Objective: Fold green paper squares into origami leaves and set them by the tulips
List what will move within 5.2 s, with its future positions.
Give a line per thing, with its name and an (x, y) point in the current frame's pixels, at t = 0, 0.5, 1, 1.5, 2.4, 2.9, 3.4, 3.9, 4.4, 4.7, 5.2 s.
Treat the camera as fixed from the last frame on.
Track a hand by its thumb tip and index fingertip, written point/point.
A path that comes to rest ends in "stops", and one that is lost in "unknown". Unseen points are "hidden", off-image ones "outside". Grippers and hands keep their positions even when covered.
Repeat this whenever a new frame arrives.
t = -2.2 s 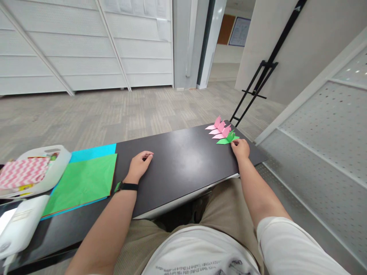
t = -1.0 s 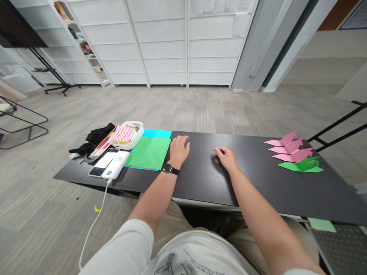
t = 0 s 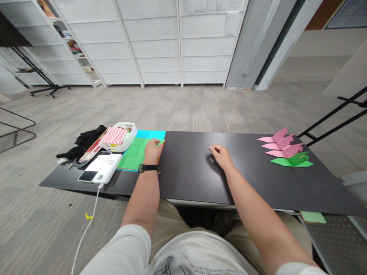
green paper square: (138, 154) (138, 154) (138, 154) (153, 146) (203, 161) stops
left hand: (160, 145)/(160, 143) (162, 146)/(159, 142) (158, 145)/(158, 142) (169, 139)/(171, 135) (206, 159)/(207, 152) (207, 157)/(208, 149) (208, 158)/(208, 149) (185, 145)/(180, 137) (205, 169)/(206, 156) (206, 169)/(207, 156) (184, 166)/(186, 153)
right hand: (210, 148)/(209, 151) (210, 148)/(209, 150) (211, 147)/(210, 150) (210, 147)/(209, 150) (222, 145)/(221, 138) (211, 155)/(211, 147) (211, 157)/(212, 148) (211, 157)/(213, 147) (217, 154)/(222, 146) (211, 162)/(212, 150) (209, 165)/(211, 153)

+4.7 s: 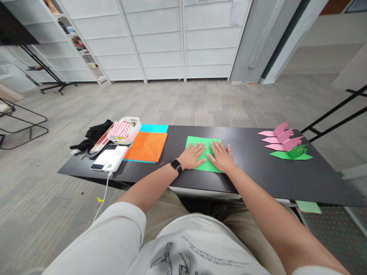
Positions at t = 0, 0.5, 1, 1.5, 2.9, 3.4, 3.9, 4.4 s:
left hand: (205, 160)/(207, 148) (185, 157)/(187, 145) (190, 168)/(189, 167) (188, 164)/(186, 165) (192, 163)/(192, 161) (189, 159)/(189, 152) (190, 159)/(191, 153) (215, 170)/(218, 157)
right hand: (210, 153)/(212, 143) (208, 157)/(211, 146) (208, 156)/(211, 145) (227, 157)/(221, 149) (229, 164)/(229, 158) (227, 155)/(232, 145) (226, 158)/(230, 146) (225, 159)/(227, 148)

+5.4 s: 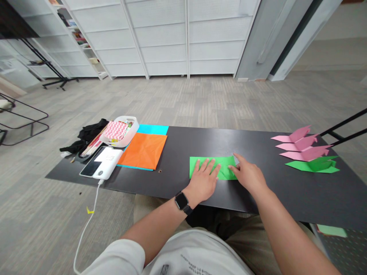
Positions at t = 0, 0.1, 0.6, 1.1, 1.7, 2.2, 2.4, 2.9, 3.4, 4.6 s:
left hand: (218, 178)/(220, 166) (218, 178)/(220, 165) (216, 177)/(219, 165) (216, 176)/(219, 165) (215, 172)/(218, 162) (215, 173)/(218, 163) (215, 172)/(218, 163) (219, 173)/(218, 163) (217, 172)/(218, 163) (205, 167)/(208, 159)
right hand: (231, 165)/(234, 155) (231, 165)/(234, 155) (231, 165)/(234, 155) (230, 165)/(235, 154) (237, 159)/(239, 150) (224, 171)/(224, 163) (234, 171)/(234, 162) (229, 170)/(226, 164) stops

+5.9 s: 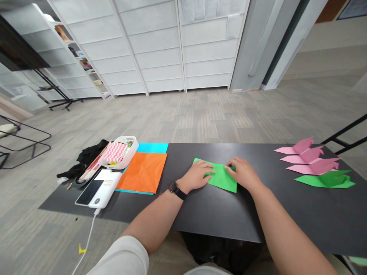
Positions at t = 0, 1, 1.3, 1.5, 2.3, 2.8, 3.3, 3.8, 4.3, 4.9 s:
green paper square: (216, 174) (223, 174) (223, 174) (225, 174) (218, 178) (217, 179) (217, 180) (216, 177) (215, 177) (211, 174)
left hand: (211, 177)/(216, 175) (209, 179)/(217, 175) (214, 184)/(220, 177) (215, 185)/(220, 180) (210, 181)/(208, 172) (202, 171)/(205, 165) (210, 178)/(207, 166) (207, 178)/(207, 171) (208, 181)/(206, 172) (210, 180)/(215, 174)
right hand: (227, 167)/(226, 168) (230, 162)/(230, 156) (230, 163)/(227, 157) (226, 171)/(221, 160) (218, 166)/(216, 163) (216, 170)/(213, 169) (215, 171)/(212, 169) (217, 169)/(214, 166) (221, 178)/(216, 173) (216, 173)/(213, 169)

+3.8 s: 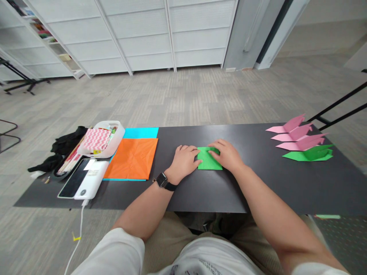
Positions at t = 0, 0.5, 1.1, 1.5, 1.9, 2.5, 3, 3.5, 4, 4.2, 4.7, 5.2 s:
left hand: (201, 161)/(201, 154) (201, 164)/(200, 155) (203, 163)/(209, 156) (204, 164)/(207, 157) (204, 165)/(202, 159) (204, 164)/(212, 160) (213, 178)/(218, 167) (213, 182)/(217, 168) (213, 182)/(217, 168) (212, 181)/(217, 168) (212, 169)/(212, 160) (213, 176)/(216, 165)
right hand: (211, 151)/(207, 148) (214, 160)/(210, 155) (210, 156)/(206, 151) (212, 155)/(208, 151) (212, 155)/(208, 151) (216, 166)/(209, 152) (216, 154)/(214, 143) (213, 148)/(215, 137) (215, 144)/(214, 139) (213, 150)/(211, 150) (215, 165)/(211, 151) (219, 158)/(212, 146)

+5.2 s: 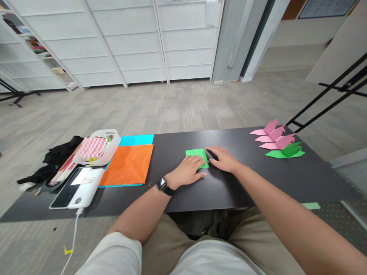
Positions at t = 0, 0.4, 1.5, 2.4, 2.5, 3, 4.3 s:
left hand: (206, 175)/(208, 166) (205, 176)/(207, 168) (186, 152)/(186, 148) (188, 153)/(187, 141) (188, 154)/(187, 142) (187, 154)/(189, 145) (188, 145)/(191, 140)
right hand: (210, 159)/(204, 148) (206, 154)/(206, 144) (207, 157)/(202, 156) (207, 157)/(202, 156) (208, 157)/(201, 156) (206, 157)/(202, 154) (207, 161)/(209, 158)

